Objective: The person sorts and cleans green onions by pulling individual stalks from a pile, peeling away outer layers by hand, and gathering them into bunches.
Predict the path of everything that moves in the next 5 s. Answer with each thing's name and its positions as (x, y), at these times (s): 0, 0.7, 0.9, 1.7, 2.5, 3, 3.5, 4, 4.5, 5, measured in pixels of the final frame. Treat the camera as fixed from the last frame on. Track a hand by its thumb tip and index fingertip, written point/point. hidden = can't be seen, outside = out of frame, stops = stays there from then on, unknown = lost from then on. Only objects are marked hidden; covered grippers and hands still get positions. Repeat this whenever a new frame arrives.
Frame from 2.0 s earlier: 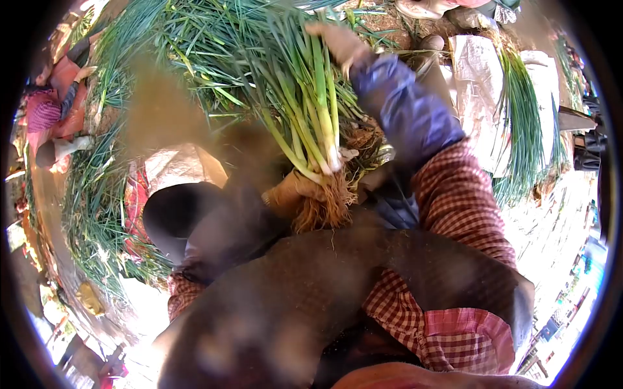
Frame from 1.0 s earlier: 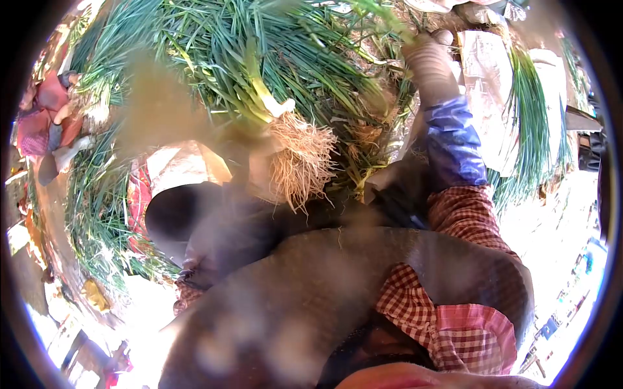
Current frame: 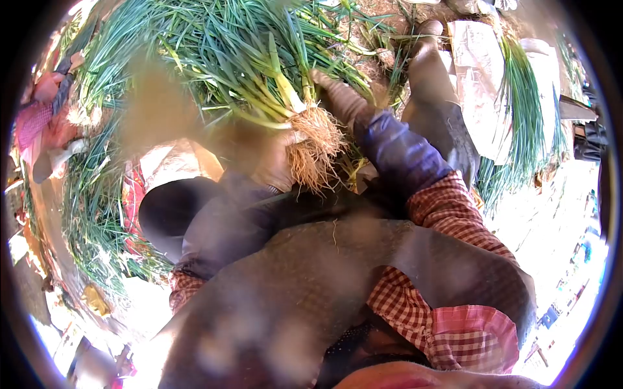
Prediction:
bunch of green onions: (277, 88) (259, 92) (276, 88) (280, 88) (264, 82) (279, 88) (277, 87) (287, 90) (274, 90) (285, 90)
left hand: (302, 132)/(314, 118) (279, 122)/(288, 103) (299, 125)/(308, 110) (307, 127)/(313, 111) (277, 123)/(290, 106) (282, 123)/(311, 108) (285, 127)/(307, 111) (305, 135)/(313, 114) (292, 125)/(306, 108) (308, 131)/(319, 118)
right hand: (314, 76)/(311, 88) (404, 67)/(398, 59) (336, 82)/(321, 90) (305, 97)/(305, 99) (296, 68)/(292, 76) (328, 29)/(303, 37) (323, 99)/(325, 96) (319, 74)/(323, 73) (327, 113)/(330, 115) (315, 106)/(318, 110)

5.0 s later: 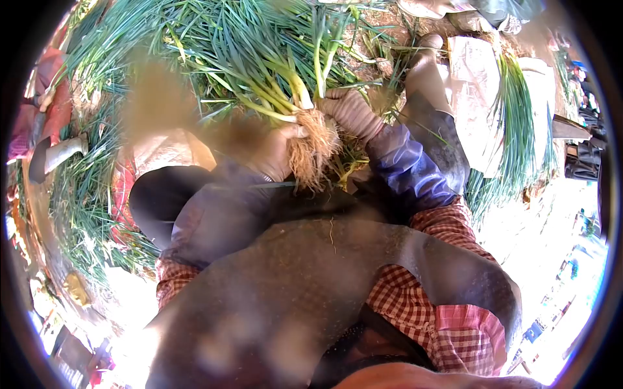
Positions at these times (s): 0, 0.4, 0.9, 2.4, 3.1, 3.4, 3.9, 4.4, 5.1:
bunch of green onions: (287, 86) (277, 84) (284, 82) (244, 70) (263, 77) (275, 81) (273, 81) (269, 76) (263, 82)
left hand: (306, 127)/(317, 116) (293, 127)/(311, 117) (294, 120)/(314, 114) (253, 120)/(265, 100) (280, 126)/(297, 101) (295, 127)/(311, 106) (288, 127)/(302, 104) (282, 126)/(302, 105) (274, 120)/(289, 102)
right hand: (314, 104)/(316, 109) (318, 119)/(331, 127) (315, 108)/(306, 102) (378, 58)/(375, 67) (340, 83)/(321, 91) (324, 77)/(312, 81) (326, 54)/(327, 53) (312, 53)/(301, 55) (319, 149)/(318, 137)

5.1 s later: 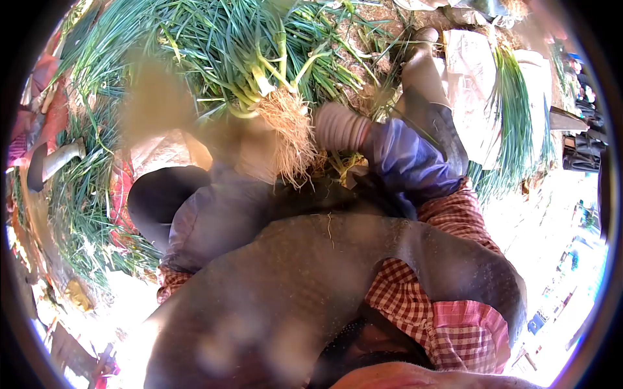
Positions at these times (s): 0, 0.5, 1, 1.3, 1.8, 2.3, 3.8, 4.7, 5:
bunch of green onions: (261, 78) (278, 80) (275, 78) (279, 83) (283, 84) (259, 73) (261, 81) (275, 88) (269, 94)
left hand: (272, 115)/(287, 97) (294, 125)/(310, 107) (289, 122)/(304, 101) (292, 123)/(304, 106) (302, 126)/(313, 114) (246, 115)/(263, 106) (286, 117)/(300, 102) (302, 129)/(306, 118) (312, 123)/(316, 107)
right hand: (317, 144)/(317, 133) (310, 98)/(310, 100) (343, 103)/(337, 97) (323, 107)/(316, 96) (331, 99)/(324, 95) (313, 148)/(322, 142) (310, 79)/(300, 78) (305, 110)/(298, 103) (292, 128)/(285, 109)

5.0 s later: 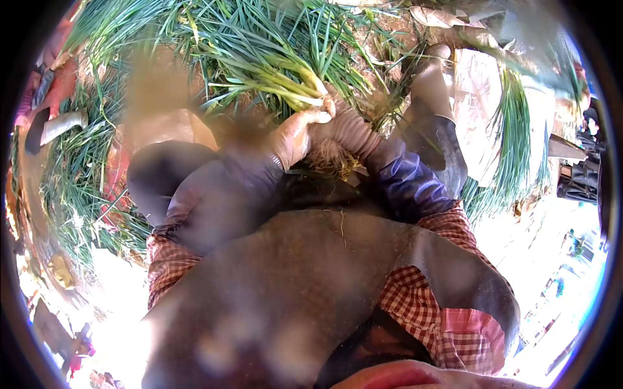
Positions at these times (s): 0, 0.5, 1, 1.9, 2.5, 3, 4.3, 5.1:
bunch of green onions: (287, 83) (337, 57) (306, 81) (354, 76) (343, 92) (332, 100) (331, 100) (313, 104)
left hand: (326, 115)/(332, 101) (291, 81)/(300, 72) (345, 128)/(349, 118) (358, 133)/(359, 127) (388, 203)/(383, 196) (370, 139)/(372, 122) (385, 154)/(368, 147) (419, 183)/(412, 180)
right hand: (305, 119)/(299, 100) (395, 104)/(372, 86) (360, 131)/(352, 129) (431, 160)/(410, 110) (406, 141)/(383, 116) (373, 165)/(365, 128) (382, 148)/(375, 116) (365, 142)/(362, 134)

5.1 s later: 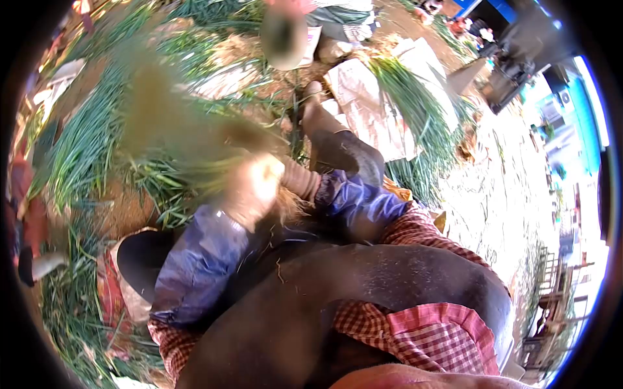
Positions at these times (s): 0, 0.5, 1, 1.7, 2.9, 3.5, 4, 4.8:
bunch of green onions: (214, 173) (220, 129) (191, 184) (210, 199) (229, 194) (188, 257) (177, 282) (179, 278)
left hand: (291, 175)/(288, 177) (203, 167)/(247, 153) (196, 207)/(197, 185) (218, 240)/(220, 214) (236, 228)/(245, 223) (169, 369)/(158, 350) outside/(157, 384) (158, 387)/(147, 376)
right hand: (260, 180)/(256, 176) (271, 156)/(259, 124) (243, 215)/(227, 177) (261, 172)/(262, 175) (223, 214)/(214, 227) (275, 137)/(271, 140) (292, 113)/(289, 93) (243, 197)/(239, 196)

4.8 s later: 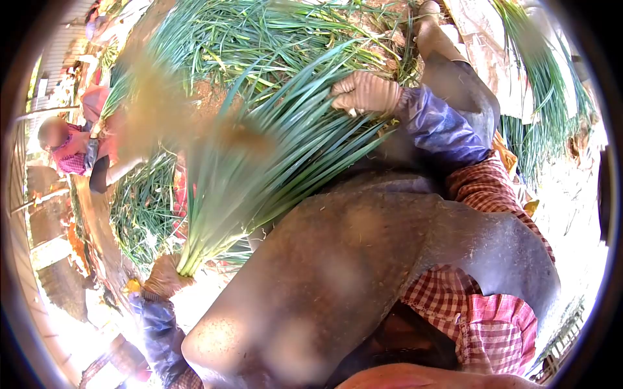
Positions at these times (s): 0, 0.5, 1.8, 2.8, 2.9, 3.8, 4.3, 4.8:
bunch of green onions: (248, 180) (246, 180) (159, 205) (255, 249) (259, 253) (212, 249) hidden hidden
left hand: (196, 282)/(190, 270) (176, 277)/(160, 261) (137, 284)/(120, 283) (297, 249)/(297, 244) (294, 254)/(293, 249) (165, 206)/(150, 200) (326, 76)/(326, 63) (349, 86)/(355, 79)
right hand: (337, 104)/(333, 103) (380, 23)/(368, 11) (398, 63)/(397, 65) (377, 100)/(383, 102) (378, 101)/(385, 104) (376, 87)/(377, 81) (347, 68)/(350, 55) (322, 115)/(316, 96)

